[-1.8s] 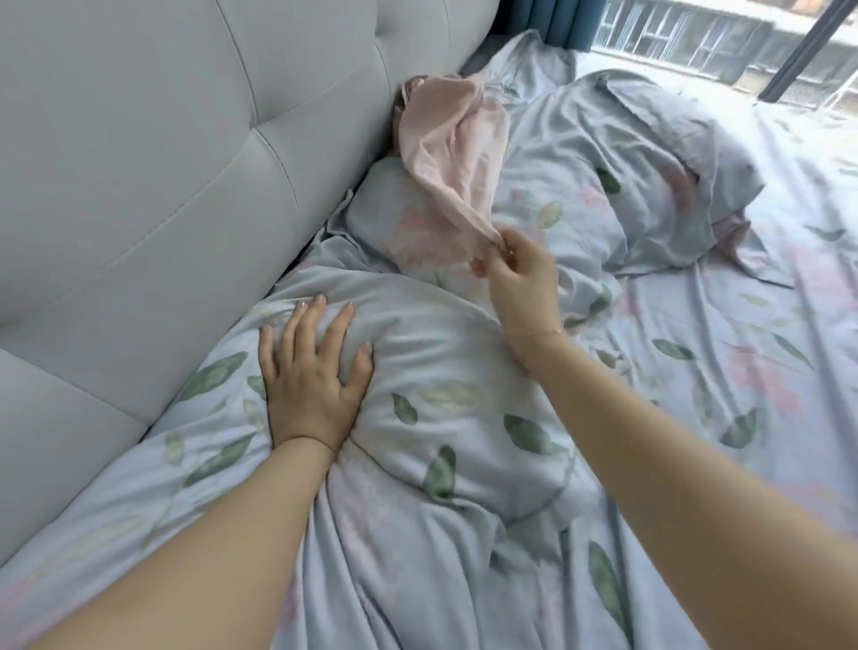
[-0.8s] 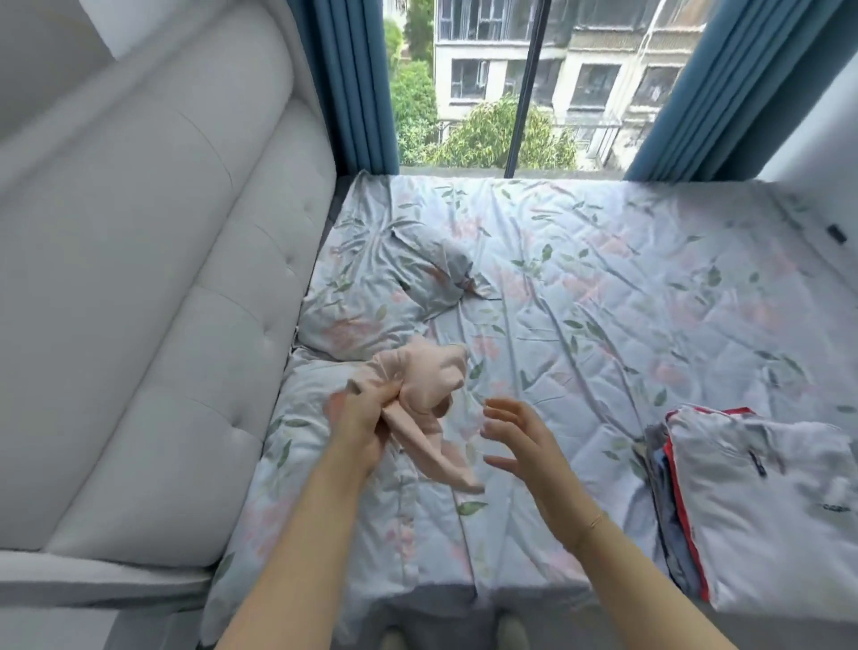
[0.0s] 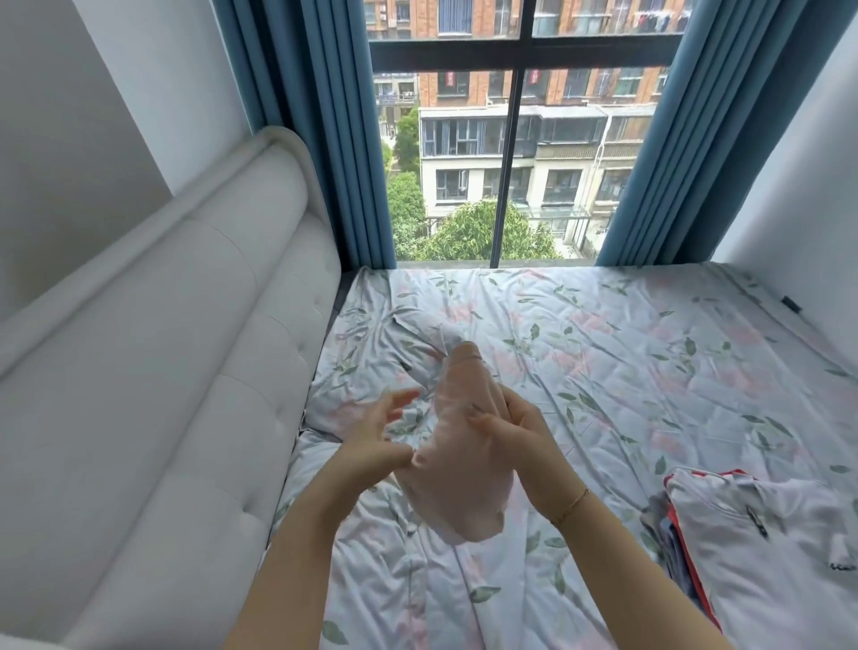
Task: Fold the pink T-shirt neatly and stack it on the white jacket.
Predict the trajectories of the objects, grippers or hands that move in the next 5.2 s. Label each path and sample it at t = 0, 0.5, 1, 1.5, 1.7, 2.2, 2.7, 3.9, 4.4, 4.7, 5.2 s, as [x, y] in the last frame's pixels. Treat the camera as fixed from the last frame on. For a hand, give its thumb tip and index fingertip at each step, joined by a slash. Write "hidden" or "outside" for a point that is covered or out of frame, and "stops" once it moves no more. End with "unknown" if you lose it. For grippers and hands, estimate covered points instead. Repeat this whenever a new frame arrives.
pink T-shirt: [459, 456] [472, 496] [455, 552] [417, 485] [419, 434] [456, 567] [511, 520] [586, 467] [601, 415] [667, 363] [585, 361]
left hand: [414, 453]/[426, 392] [488, 450]/[474, 422] [370, 383]/[375, 389] [324, 332]/[360, 327] [366, 325]/[403, 326] [414, 475]/[391, 401] [511, 422]/[525, 411] [562, 290]/[574, 292] [514, 253]/[510, 270] [551, 190]/[539, 204] [494, 295]/[489, 307]
right hand: [467, 414]/[459, 399] [489, 428]/[500, 414] [511, 480]/[520, 461] [480, 514]/[484, 453] [418, 505]/[421, 495] [446, 466]/[462, 476] [569, 476]/[599, 487] [629, 502]/[640, 499] [723, 325]/[702, 344] [836, 237]/[814, 252] [656, 403]/[648, 406]

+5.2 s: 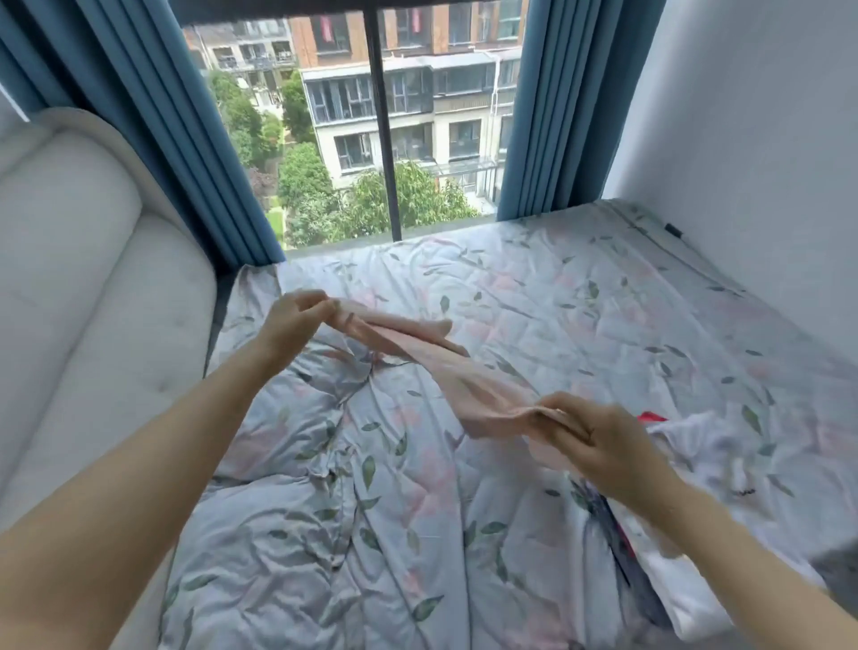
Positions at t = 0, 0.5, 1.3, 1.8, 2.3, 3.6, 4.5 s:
pink T-shirt: [456, 375] [339, 539] [346, 549] [346, 548] [371, 590] [344, 550] [329, 553]
left hand: [338, 307]/[336, 324] [184, 547]/[178, 549] outside outside outside outside outside
right hand: [537, 423]/[532, 420] outside [468, 595]/[472, 603] [480, 511]/[487, 510] [553, 588]/[551, 582] [364, 636]/[357, 629] [328, 629]/[328, 634]

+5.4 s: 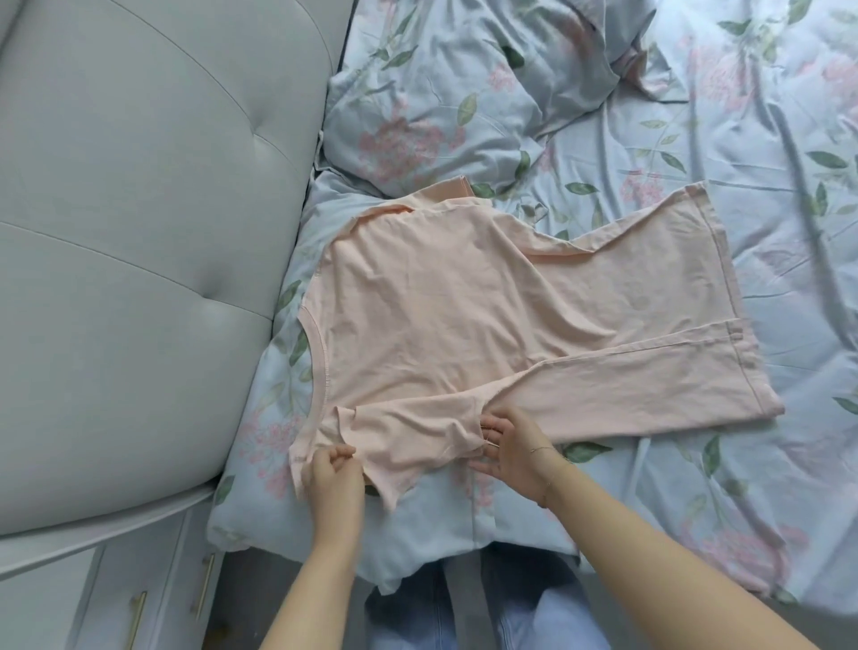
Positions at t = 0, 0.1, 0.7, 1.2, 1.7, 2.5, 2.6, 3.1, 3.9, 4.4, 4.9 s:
pink T-shirt: [507, 335] [508, 336] [508, 331] [505, 332] [500, 330] [489, 339] [489, 339] [511, 323] [513, 331] [500, 338] [489, 348]
left hand: [354, 469]/[356, 452] [386, 457]/[364, 456] [372, 435]/[340, 389] [332, 440]/[319, 453] [317, 442]/[302, 438] [460, 396]/[455, 338] [502, 350]/[504, 300] [515, 230]/[530, 207] [505, 316]/[513, 316] [556, 342]/[550, 349] [585, 349]/[594, 313]
right hand: [483, 418]/[466, 424] [473, 411]/[463, 420] [464, 435]/[466, 407] [422, 410]/[419, 387] [397, 376]/[410, 379] [560, 399]/[564, 368] [588, 376]/[588, 341] [679, 230]/[650, 199] [780, 338]/[766, 338] [714, 338]/[709, 326] [686, 309]/[688, 282]

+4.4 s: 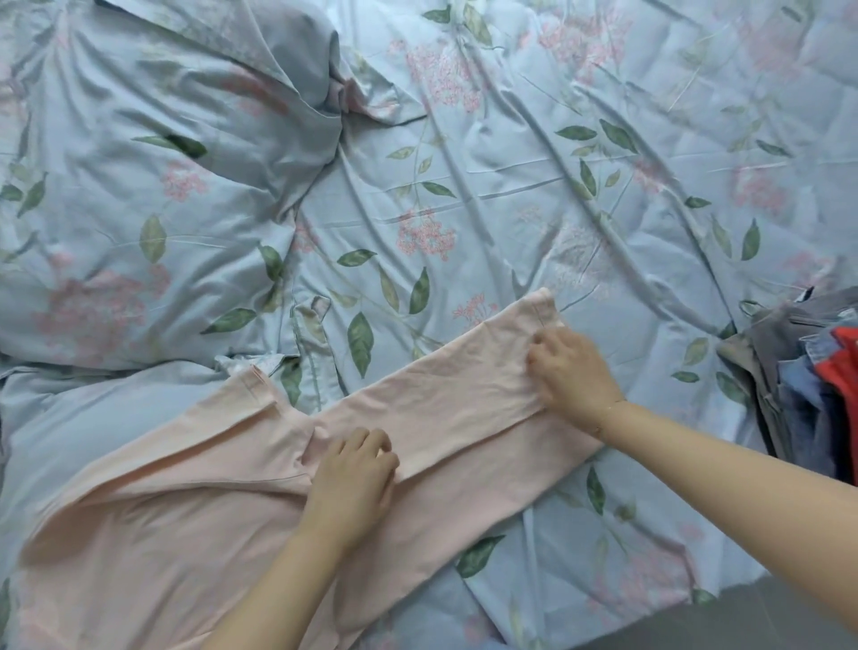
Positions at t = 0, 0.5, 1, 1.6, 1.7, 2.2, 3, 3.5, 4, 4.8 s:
pink T-shirt: [328, 496] [327, 503] [335, 505] [305, 534] [309, 534] [331, 534] [359, 514] [344, 534] [343, 538] [325, 535]
left hand: [388, 477]/[389, 480] [434, 442]/[428, 392] [107, 532]/[93, 488] [12, 591]/[19, 587] [2, 605]/[24, 599] [25, 609]/[26, 593] outside outside outside/[109, 614] [33, 617]/[41, 578]
right hand: [547, 376]/[538, 364] [512, 354]/[506, 315] [274, 439]/[239, 402] outside outside outside [322, 611]/[335, 614] outside/[289, 605] [249, 507]/[259, 500] outside

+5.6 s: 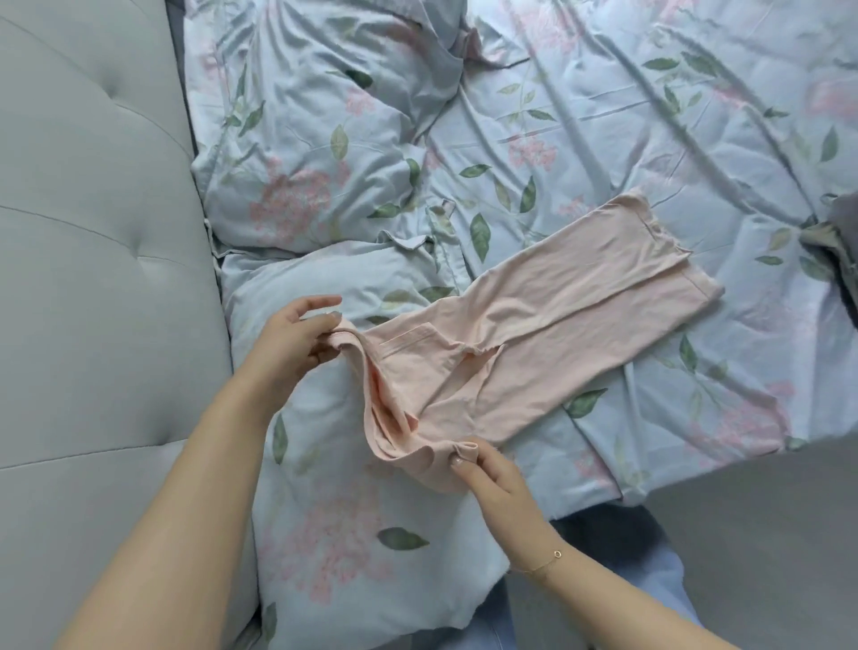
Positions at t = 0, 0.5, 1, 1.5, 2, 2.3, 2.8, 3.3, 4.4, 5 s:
pink T-shirt: [509, 342] [603, 287] [590, 301] [590, 298] [596, 294] [594, 302] [600, 295] [599, 293] [576, 292] [590, 291]
left hand: [337, 318]/[344, 304] [630, 163]/[620, 150] [554, 255]/[526, 255] [524, 279]/[522, 266] [527, 295]/[543, 279] [552, 293]/[558, 272] [581, 285]/[580, 283] [573, 254]/[566, 263] [665, 271]/[657, 242] [539, 349]/[502, 349]
right hand: [452, 464]/[453, 475] [739, 279]/[732, 264] [672, 311]/[679, 311] [647, 305]/[661, 307] [625, 254]/[598, 214] [651, 217]/[633, 210] [695, 240]/[689, 241] [661, 187]/[660, 189] [710, 276]/[732, 279] [677, 370]/[682, 362]

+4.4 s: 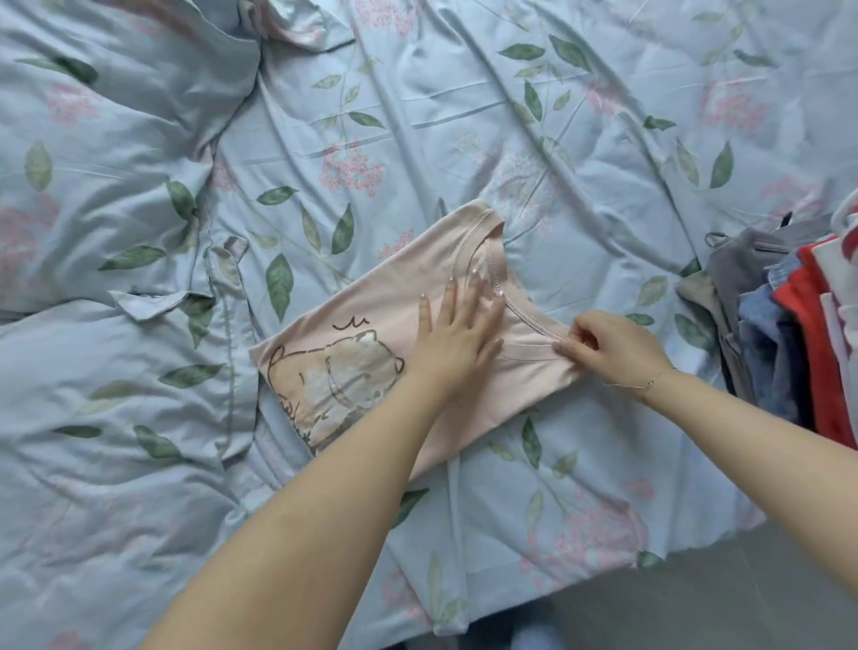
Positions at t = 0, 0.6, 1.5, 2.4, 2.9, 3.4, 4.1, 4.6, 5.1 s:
pink T-shirt: [413, 351] [416, 358] [449, 448] [469, 519] outside hidden hidden outside outside
left hand: [502, 337]/[499, 295] [333, 445]/[296, 440] [322, 486]/[328, 472] [402, 548]/[398, 514] unknown
right hand: [558, 343]/[583, 350] [501, 474]/[504, 468] [468, 555]/[500, 500] [517, 554]/[521, 499] unknown

